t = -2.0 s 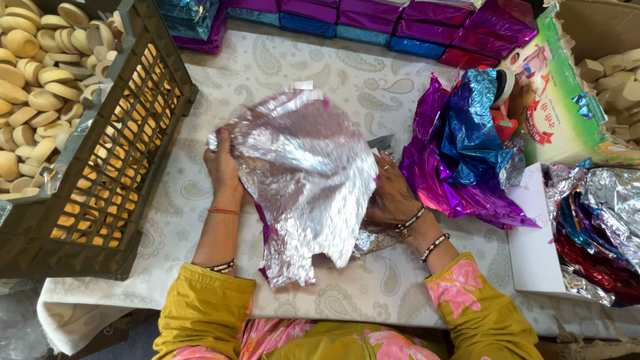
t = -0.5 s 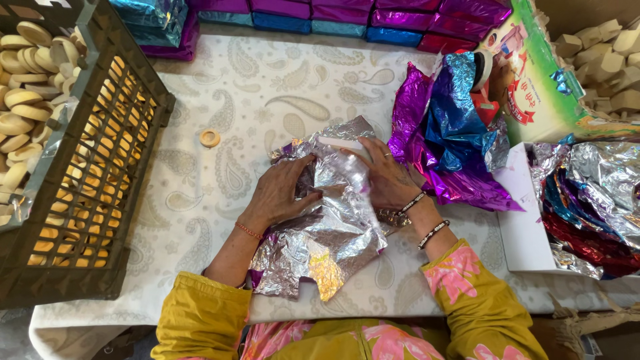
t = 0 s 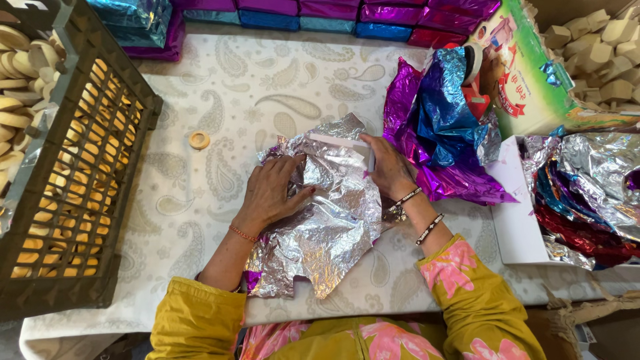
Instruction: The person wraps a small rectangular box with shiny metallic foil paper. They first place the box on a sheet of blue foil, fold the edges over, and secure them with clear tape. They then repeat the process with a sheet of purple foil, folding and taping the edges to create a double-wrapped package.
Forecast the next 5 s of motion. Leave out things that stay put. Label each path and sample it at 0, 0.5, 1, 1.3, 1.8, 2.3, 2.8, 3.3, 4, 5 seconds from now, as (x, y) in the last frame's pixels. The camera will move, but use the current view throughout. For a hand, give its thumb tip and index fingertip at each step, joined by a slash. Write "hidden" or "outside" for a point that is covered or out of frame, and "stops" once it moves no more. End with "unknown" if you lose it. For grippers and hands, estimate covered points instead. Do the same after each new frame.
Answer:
purple and silver foil sheet: (318, 220) (313, 219) (308, 218) (308, 218) (316, 218) (327, 214) (324, 212) (331, 211) stops
small white cardboard box: (342, 150) (345, 156) (347, 166) (348, 165) (358, 145) (366, 137) (331, 173) (327, 174) (327, 166) (320, 169)
left hand: (313, 190)/(300, 155) (309, 188)/(299, 158) (304, 187)/(301, 159) (306, 186)/(300, 158) (320, 202)/(302, 149) (337, 192)/(317, 150) (281, 134)/(290, 128) (304, 157)/(298, 133) (312, 169)/(301, 140) (315, 241)/(324, 231)
right hand: (361, 171)/(362, 136) (350, 174)/(362, 151) (349, 177)/(368, 158) (355, 169)/(362, 151) (384, 142)/(384, 135) (408, 132)/(405, 123) (358, 159)/(354, 152) (348, 157)/(345, 151) (343, 147)/(348, 134) (331, 167)/(330, 157)

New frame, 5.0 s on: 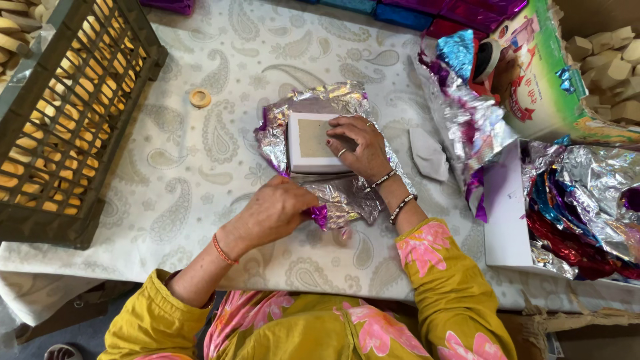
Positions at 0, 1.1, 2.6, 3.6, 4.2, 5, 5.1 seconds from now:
purple and silver foil sheet: (325, 190) (320, 148) (328, 143) (322, 148) (323, 154) stops
left hand: (302, 215)/(313, 207) (314, 115)/(305, 114) (308, 117)/(298, 115) (313, 160)/(292, 136) (297, 154)/(293, 158) (296, 182)/(291, 178) (300, 173)/(298, 168)
right hand: (330, 144)/(331, 134) (345, 145)/(337, 131) (369, 136)/(371, 137) (330, 139)/(322, 124) stops

